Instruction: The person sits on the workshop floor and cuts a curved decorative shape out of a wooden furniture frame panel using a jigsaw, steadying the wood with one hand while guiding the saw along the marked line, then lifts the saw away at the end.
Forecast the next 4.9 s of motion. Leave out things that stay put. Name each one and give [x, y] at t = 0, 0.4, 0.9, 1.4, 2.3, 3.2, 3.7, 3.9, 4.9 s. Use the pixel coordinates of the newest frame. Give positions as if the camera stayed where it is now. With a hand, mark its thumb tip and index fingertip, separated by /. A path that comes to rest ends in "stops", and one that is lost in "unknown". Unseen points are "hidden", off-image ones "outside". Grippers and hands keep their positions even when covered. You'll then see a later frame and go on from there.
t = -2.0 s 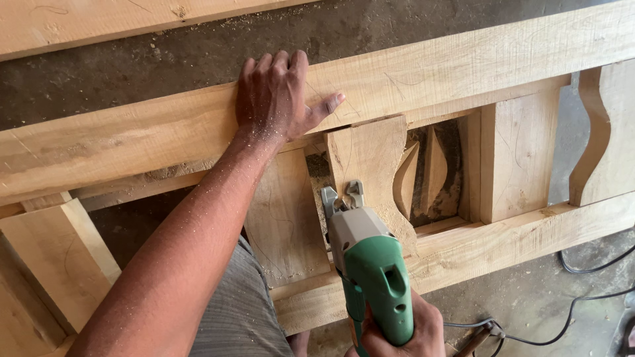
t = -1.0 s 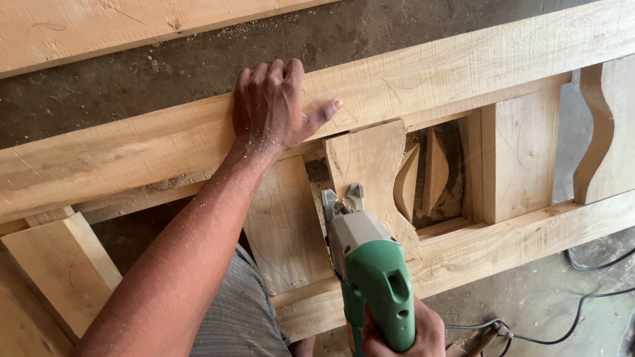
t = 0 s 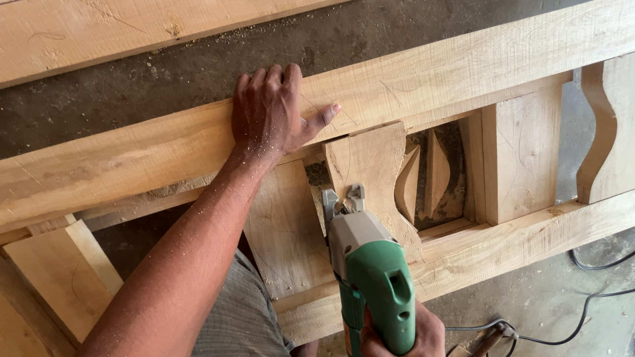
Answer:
green corded jigsaw: [373, 274] [372, 273] [371, 273] [371, 273] [366, 269] [365, 267] [365, 266] [366, 265] [368, 256]
left hand: [337, 110]/[290, 87] [336, 111]/[290, 91] [337, 111]/[289, 92] [337, 113]/[290, 95] [334, 114]/[286, 95] [335, 114]/[288, 99] stops
right hand: [367, 324]/[370, 292] [366, 328]/[369, 298] [367, 310]/[372, 283] [367, 313]/[372, 290] [353, 318]/[363, 289] [352, 315]/[367, 285] [379, 301]/[373, 284] [364, 307]/[371, 282] [362, 282]/[366, 262]

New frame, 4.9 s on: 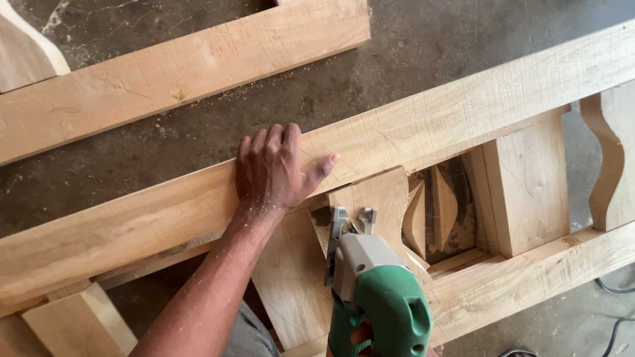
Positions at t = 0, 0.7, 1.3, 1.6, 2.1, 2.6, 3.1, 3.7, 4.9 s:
green corded jigsaw: [381, 291] [354, 288] [338, 261] [333, 253] [347, 263] [353, 287] [377, 315] [374, 311] [375, 319]
pale wooden frame with curved slats: [380, 204] [380, 204] [380, 204] [367, 205] [376, 217] [386, 231] [404, 238] [402, 240] [408, 234]
left hand: [339, 157]/[293, 147] [326, 142]/[285, 129] [302, 141]/[291, 76] [274, 162]/[266, 77] [289, 158]/[280, 73] [289, 177]/[279, 104] [304, 190]/[289, 116] [322, 166]/[279, 110] [315, 183]/[263, 142]
right hand: [377, 320]/[380, 297] [333, 306]/[340, 300] [314, 246]/[322, 245] [305, 227]/[318, 246] [326, 219]/[327, 229] [335, 246]/[334, 256] [365, 285]/[362, 280] [362, 326]/[363, 307] outside/[367, 346]

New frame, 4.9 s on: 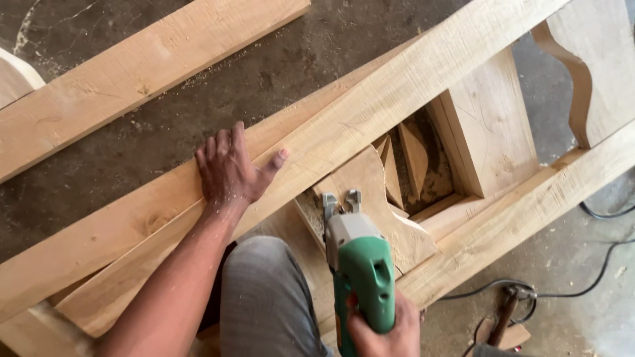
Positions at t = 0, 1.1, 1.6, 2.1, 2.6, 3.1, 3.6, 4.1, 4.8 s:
green corded jigsaw: [362, 268] [372, 266] [380, 259] [387, 252] [389, 244] [391, 242] [393, 240] stops
left hand: [291, 153]/[238, 123] [292, 154]/[243, 135] [297, 153]/[247, 135] [299, 152]/[249, 132] [300, 152]/[250, 130] [301, 152]/[252, 133] [303, 153]/[251, 128] stops
right hand: [355, 310]/[357, 292] [367, 312]/[370, 296] [380, 308]/[379, 287] [389, 300]/[387, 283] [396, 289]/[400, 280] [401, 290]/[399, 275] [406, 287]/[401, 269] stops

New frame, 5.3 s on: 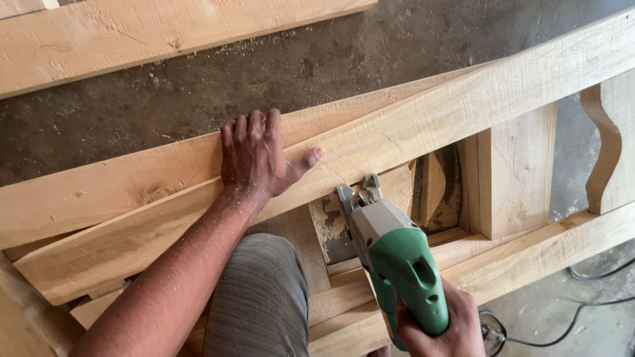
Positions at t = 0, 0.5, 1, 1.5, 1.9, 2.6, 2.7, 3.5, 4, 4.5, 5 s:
green corded jigsaw: [399, 261] [398, 260] [401, 260] [401, 257] [403, 256] [405, 252] [403, 246] [504, 311] outside outside outside
left hand: [323, 156]/[272, 111] [324, 156]/[273, 110] [328, 164]/[275, 109] [329, 166]/[276, 109] [330, 169]/[278, 109] [340, 199]/[303, 107] [339, 197]/[303, 107] [334, 162]/[300, 91] [319, 119]/[283, 59] [311, 100]/[267, 59] [368, 188]/[341, 152]
right hand: [402, 309]/[403, 291] [405, 310]/[402, 291] [408, 311]/[407, 296] [404, 301]/[405, 282] [406, 301]/[408, 287] [409, 293]/[408, 278] [409, 297]/[405, 281] [469, 320]/[467, 301] [483, 330]/[482, 322] [617, 290]/[612, 288] outside

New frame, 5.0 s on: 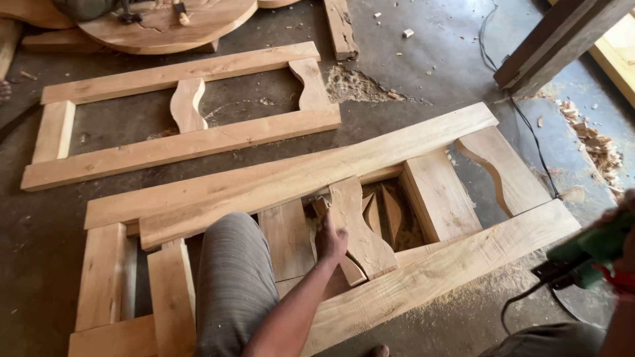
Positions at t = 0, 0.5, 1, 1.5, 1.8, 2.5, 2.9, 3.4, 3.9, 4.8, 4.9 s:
green corded jigsaw: [590, 253] [586, 199] [560, 205] [547, 225] [452, 277] [349, 283] [363, 304] [356, 301] [360, 305] [362, 319] [364, 319]
curved wooden offcut strip: [344, 261] [332, 256] [327, 242] [304, 252] [118, 139] hidden hidden hidden hidden hidden hidden
left hand: [349, 219]/[326, 190] [352, 213]/[333, 189] [363, 272]/[349, 249] [288, 293]/[291, 277] [224, 159]/[179, 141] [282, 194]/[258, 172] [279, 197]/[254, 177] stops
right hand: [604, 197]/[603, 208] [588, 181]/[612, 163] [567, 186]/[571, 183] [562, 231]/[558, 228] [478, 303]/[458, 262] [345, 327]/[358, 295] [359, 338]/[372, 321] [342, 333]/[359, 315] [346, 342]/[362, 329] [346, 353]/[366, 339] [348, 355]/[367, 341]

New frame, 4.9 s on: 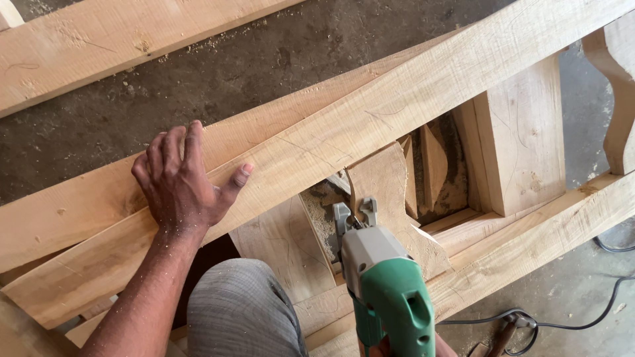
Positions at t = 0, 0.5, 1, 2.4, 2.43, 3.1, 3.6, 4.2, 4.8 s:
green corded jigsaw: [388, 286] [384, 278] [383, 280] [393, 257] [393, 255] outside outside outside outside
pale wooden frame with curved slats: [389, 200] [389, 200] [389, 200] [389, 200] [389, 200] [389, 200] [389, 200] [381, 200] [363, 184]
left hand: [254, 166]/[194, 124] [255, 166]/[195, 125] [254, 166]/[194, 124] [257, 163]/[199, 123] [258, 163]/[199, 122] [261, 140]/[203, 103] [247, 110]/[195, 70] [381, 188]/[332, 161] [362, 146]/[316, 120]
right hand: [378, 334]/[394, 310] [376, 334]/[393, 308] [376, 333]/[394, 308] [389, 321]/[396, 292] [393, 321]/[398, 292] [440, 274]/[447, 262] [429, 261]/[433, 252] outside outside

